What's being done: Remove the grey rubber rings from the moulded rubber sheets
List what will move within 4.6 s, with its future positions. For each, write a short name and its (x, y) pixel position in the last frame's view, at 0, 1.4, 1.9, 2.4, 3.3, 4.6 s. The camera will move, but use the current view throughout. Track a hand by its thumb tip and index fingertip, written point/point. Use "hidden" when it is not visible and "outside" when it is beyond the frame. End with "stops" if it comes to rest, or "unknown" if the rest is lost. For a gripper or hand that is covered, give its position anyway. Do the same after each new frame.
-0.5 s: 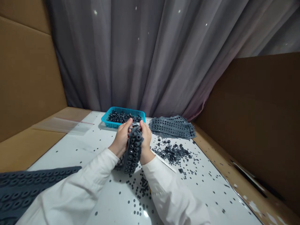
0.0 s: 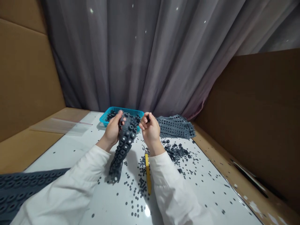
grey moulded rubber sheet, partly stripped: (124, 142) (123, 140) (121, 140) (112, 135) (124, 157) (130, 159)
left hand: (123, 110)/(123, 122) (121, 108)/(120, 120) (120, 107)/(121, 119) (101, 101)/(104, 113) (117, 128)/(126, 142) (127, 181)/(125, 185)

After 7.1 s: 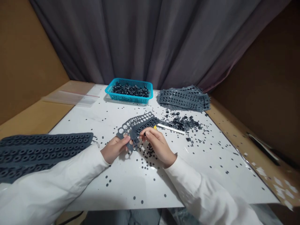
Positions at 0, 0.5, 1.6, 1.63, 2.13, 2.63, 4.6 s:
grey moulded rubber sheet, partly stripped: (139, 127) (139, 128) (137, 126) (137, 125) (135, 130) (133, 130) (134, 134)
handful of grey rubber rings: hidden hidden hidden hidden (146, 136) hidden (153, 140)
left hand: (132, 137)/(131, 146) (135, 146)/(133, 157) (133, 138)/(133, 142) (133, 138)/(132, 143) (134, 141)/(134, 147) (133, 139)/(134, 143) (133, 140)/(132, 143)
right hand: (145, 132)/(141, 137) (136, 144)/(144, 148) (142, 134)/(144, 140) (143, 132)/(146, 140) (147, 134)/(146, 134) (144, 131)/(146, 136) (149, 130)/(152, 137)

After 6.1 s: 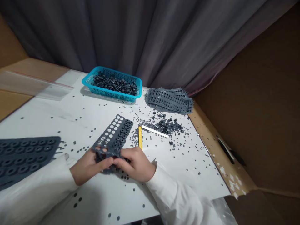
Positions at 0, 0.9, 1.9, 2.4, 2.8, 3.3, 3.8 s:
left hand: (116, 159)/(113, 161) (110, 146)/(103, 152) (119, 156)/(119, 163) (115, 162)/(112, 169) (112, 157)/(107, 159) (110, 160)/(108, 160) (116, 157)/(113, 161)
right hand: (114, 161)/(126, 166) (135, 133)/(135, 144) (117, 155)/(119, 153) (113, 165)/(124, 169) (119, 148)/(125, 153) (122, 145)/(125, 151) (121, 155)/(125, 159)

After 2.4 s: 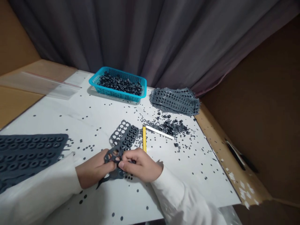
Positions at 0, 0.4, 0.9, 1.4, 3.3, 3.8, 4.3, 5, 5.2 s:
grey moulded rubber sheet, partly stripped: (120, 145) (119, 144) (119, 144) (119, 143) hidden (101, 136) (102, 138) (98, 137) (99, 138)
handful of grey rubber rings: hidden hidden hidden hidden (139, 138) (138, 136) (141, 90) hidden hidden
left hand: (119, 161)/(116, 168) (117, 157)/(111, 158) (115, 160)/(112, 159) (120, 156)/(118, 160) unknown
right hand: (118, 165)/(128, 169) (124, 148)/(129, 153) (127, 145)/(130, 151) (125, 155)/(129, 160) (143, 133)/(141, 133) (144, 130)/(138, 130) (147, 82)/(138, 85) (118, 150)/(125, 147) (114, 152)/(124, 151)

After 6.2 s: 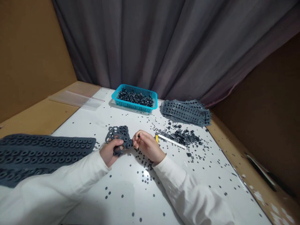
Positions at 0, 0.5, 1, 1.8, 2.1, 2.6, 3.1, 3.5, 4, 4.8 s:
grey moulded rubber sheet, partly stripped: (120, 137) (120, 138) (122, 139) (120, 138) (122, 139) (118, 136) (119, 138) (122, 144) (133, 144) (128, 153)
left hand: (123, 140)/(119, 141) (130, 143)/(126, 146) (126, 141)/(124, 142) (130, 141)/(124, 149) (128, 142)/(125, 146) (118, 137)/(109, 145) (125, 137)/(125, 140) (129, 151)/(129, 149) (120, 141)/(135, 147) (136, 148)/(128, 157)
right hand: (140, 132)/(138, 139) (127, 149)/(134, 153) (137, 135)/(139, 142) (128, 142)/(130, 148) (135, 135)/(136, 144) (150, 110)/(149, 117) (145, 90)/(145, 93) (136, 130)/(133, 140) (144, 135)/(141, 135) (133, 151)/(140, 158)

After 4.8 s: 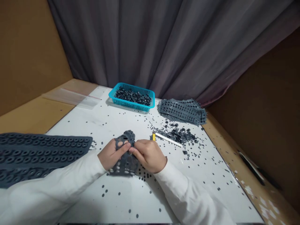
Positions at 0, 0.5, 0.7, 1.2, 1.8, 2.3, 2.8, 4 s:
grey moulded rubber sheet, partly stripped: (125, 152) (119, 153) (122, 149) (128, 149) (120, 171) (122, 175) (119, 166) (134, 124)
left hand: (133, 146)/(125, 155) (127, 137)/(126, 142) (128, 136)/(129, 141) (131, 148)/(132, 147) (125, 158)/(119, 161) (131, 168)/(125, 169) (130, 158)/(126, 167) (135, 113)/(136, 112)
right hand: (130, 150)/(138, 156) (151, 122)/(144, 129) (148, 125)/(143, 128) (135, 149)/(142, 149) (145, 159)/(141, 168) (159, 161)/(157, 157) (129, 168)/(141, 172) (146, 80)/(146, 81)

